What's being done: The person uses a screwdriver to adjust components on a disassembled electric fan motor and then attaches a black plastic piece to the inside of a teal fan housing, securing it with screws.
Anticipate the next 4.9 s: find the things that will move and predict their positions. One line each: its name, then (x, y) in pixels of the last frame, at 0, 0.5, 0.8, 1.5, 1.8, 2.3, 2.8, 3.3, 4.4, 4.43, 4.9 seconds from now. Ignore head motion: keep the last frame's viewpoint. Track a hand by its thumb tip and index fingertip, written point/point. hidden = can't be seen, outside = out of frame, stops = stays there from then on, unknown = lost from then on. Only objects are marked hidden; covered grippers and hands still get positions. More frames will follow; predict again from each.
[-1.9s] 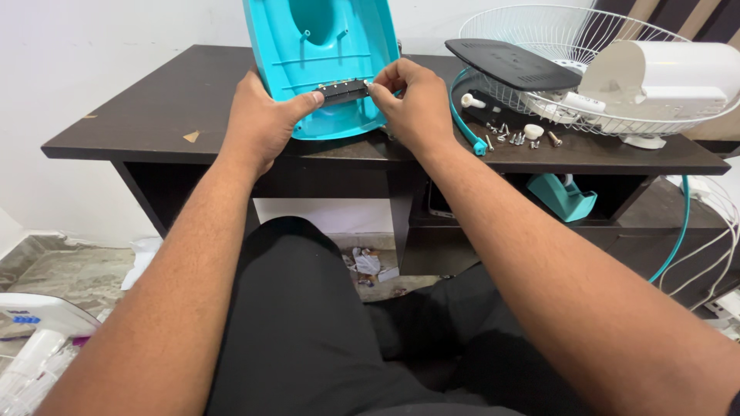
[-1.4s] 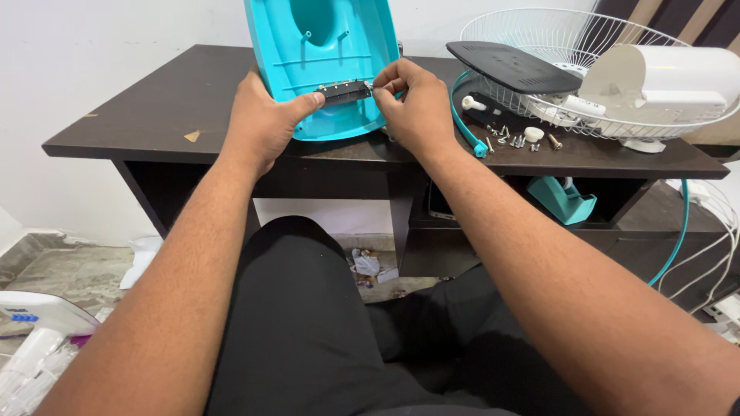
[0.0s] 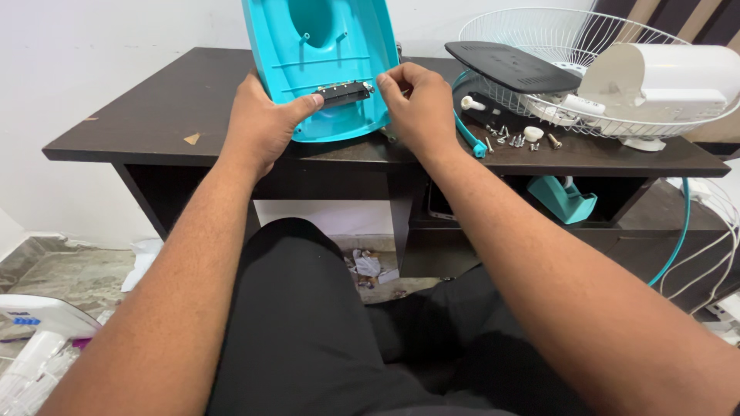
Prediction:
black plastic switch block: (342, 95) (345, 95) (345, 97) (343, 93) (343, 93) (346, 95) (341, 96) (322, 104) (323, 96) (323, 96) (335, 96)
small silver screw: hidden hidden hidden (521, 135) (522, 137) (552, 125) (440, 113) (320, 100) (327, 98) (326, 98) hidden
left hand: (317, 100)/(298, 73) (320, 101)/(304, 83) (317, 103)/(299, 83) (318, 101)/(302, 80) (318, 99)/(300, 82) (319, 102)/(304, 81) (307, 86)/(296, 80) (308, 103)/(305, 90) (327, 115)/(300, 80) stops
right hand: (381, 75)/(384, 86) (447, 93)/(434, 96) (542, 121)/(542, 124) (526, 141)/(530, 133) (526, 140)/(529, 135) (571, 119)/(567, 122) (411, 93)/(412, 89) (328, 96)/(325, 92) (336, 90)/(331, 90) (335, 91)/(330, 91) (324, 100)/(322, 100)

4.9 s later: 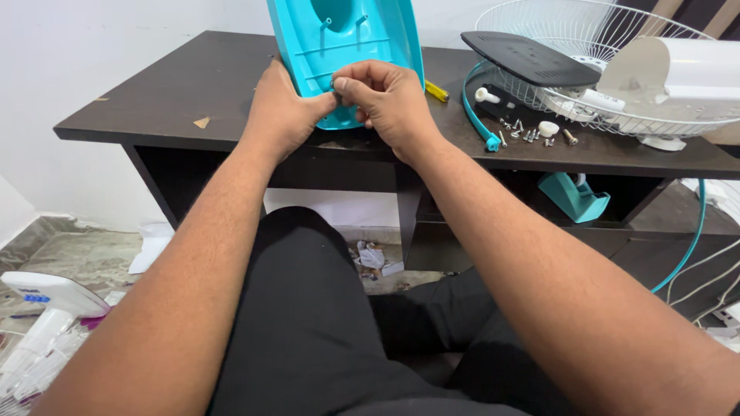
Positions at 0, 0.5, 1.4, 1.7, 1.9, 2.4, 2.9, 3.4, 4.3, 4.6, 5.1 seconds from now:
left hand: (339, 95)/(311, 62) (334, 98)/(309, 60) (337, 96)/(310, 58) (336, 94)/(312, 58) (337, 93)/(312, 61) (340, 99)/(313, 55) (338, 95)/(294, 43) (344, 93)/(295, 40) (339, 92)/(289, 38) stops

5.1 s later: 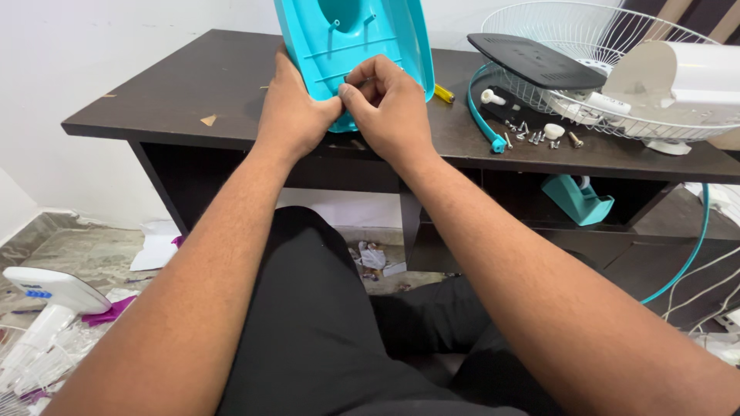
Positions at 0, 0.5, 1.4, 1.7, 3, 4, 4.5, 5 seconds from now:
right hand: (344, 90)/(354, 89) (345, 91)/(350, 91) (344, 91)/(355, 83) (351, 81)/(363, 87) (343, 90)/(358, 87) (341, 90)/(355, 94) (345, 95)/(352, 96) (396, 64)/(398, 63)

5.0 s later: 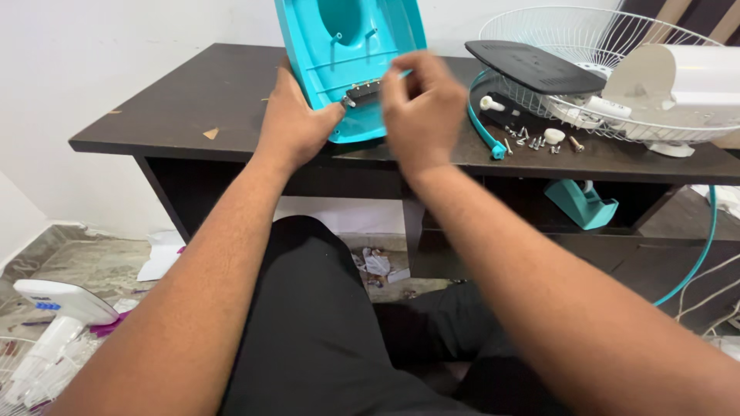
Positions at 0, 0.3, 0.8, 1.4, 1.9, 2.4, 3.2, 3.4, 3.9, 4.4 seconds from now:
teal fan base housing: (354, 54) (351, 49) (348, 43) (347, 38) (346, 37) (342, 37) (343, 40) stops
yellow-handled screwdriver: hidden hidden hidden hidden hidden hidden hidden hidden (432, 84) (448, 78)
small silver screw: (348, 102) (347, 99) (336, 92) hidden hidden hidden hidden hidden hidden hidden
left hand: (340, 103)/(305, 59) (344, 105)/(304, 51) (340, 99)/(308, 68) (337, 93)/(319, 70) (336, 85)/(323, 74) (332, 85)/(322, 73) (333, 83)/(322, 79) (332, 84)/(325, 77) stops
right hand: (393, 70)/(395, 69) (441, 50)/(443, 49) (432, 86)/(418, 73) (427, 96)/(415, 82) (425, 97)/(417, 85) (427, 93)/(427, 89) (429, 98)/(429, 95) (432, 96)/(428, 94) (436, 83)/(438, 80) (433, 67)/(440, 75)

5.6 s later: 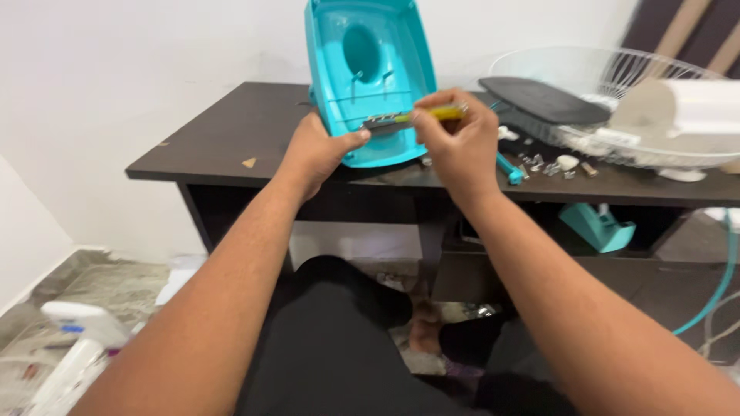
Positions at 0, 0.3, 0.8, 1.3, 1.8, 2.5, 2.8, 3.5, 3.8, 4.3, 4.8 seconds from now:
black plastic switch block: (386, 124) (390, 121) (387, 119) (389, 118) (385, 116) (384, 119) (383, 117) (380, 118) (378, 119) (378, 118) (370, 119)
yellow-handled screwdriver: (425, 114) (425, 126) (418, 129) (418, 133) (397, 124) (405, 131) (406, 119) (406, 119) (403, 118) (404, 116) (396, 122)
left hand: (363, 136)/(356, 112) (372, 138)/(366, 129) (368, 136)/(353, 110) (369, 136)/(355, 113) (366, 134)/(352, 112) (369, 136)/(352, 111) (368, 135)/(351, 110) (362, 135)/(350, 106) (359, 135)/(348, 103) (362, 140)/(347, 103) (349, 142)/(331, 90)
right hand: (412, 109)/(413, 108) (418, 126)/(417, 125) (411, 125)/(412, 128) (410, 130)/(411, 133) (381, 124)/(400, 110) (397, 140)/(410, 121) (403, 121)/(414, 115) (398, 119)/(416, 120) (396, 124)/(413, 103) (400, 118)/(411, 112) (388, 130)/(390, 115)

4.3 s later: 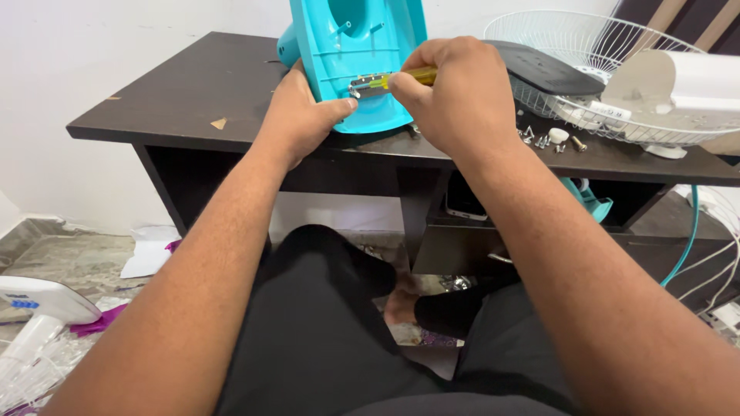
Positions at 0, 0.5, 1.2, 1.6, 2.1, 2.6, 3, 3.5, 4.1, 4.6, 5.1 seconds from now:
teal fan base housing: (358, 42) (356, 41) (354, 38) (358, 42) (348, 43) (365, 22) (342, 22) (334, 12) stops
black plastic switch block: (370, 82) (360, 82) (362, 81) (363, 84) (362, 85) (387, 70) (376, 75) (376, 68) stops
yellow-handled screwdriver: (401, 79) (392, 85) (378, 93) (367, 98) (416, 78) (442, 83) (447, 77) (445, 59) (437, 70) stops
small silver screw: hidden hidden hidden hidden (390, 78) (390, 67) (389, 72) (387, 64) stops
left hand: (352, 105)/(337, 61) (337, 106)/(319, 45) (324, 107)/(312, 37) (325, 103)/(316, 44) (320, 104)/(322, 61) (363, 31)/outside (384, 97)/(381, 70) (386, 89)/(378, 71) stops
right hand: (397, 80)/(410, 76) (384, 93)/(386, 76) (388, 88)/(377, 92) (368, 89)/(364, 89) (422, 82)/(412, 74) (434, 82)/(432, 75) (450, 81)/(447, 76) (437, 50)/(436, 60) (426, 63)/(426, 64) (428, 59)/(428, 69) (435, 50)/(444, 57)

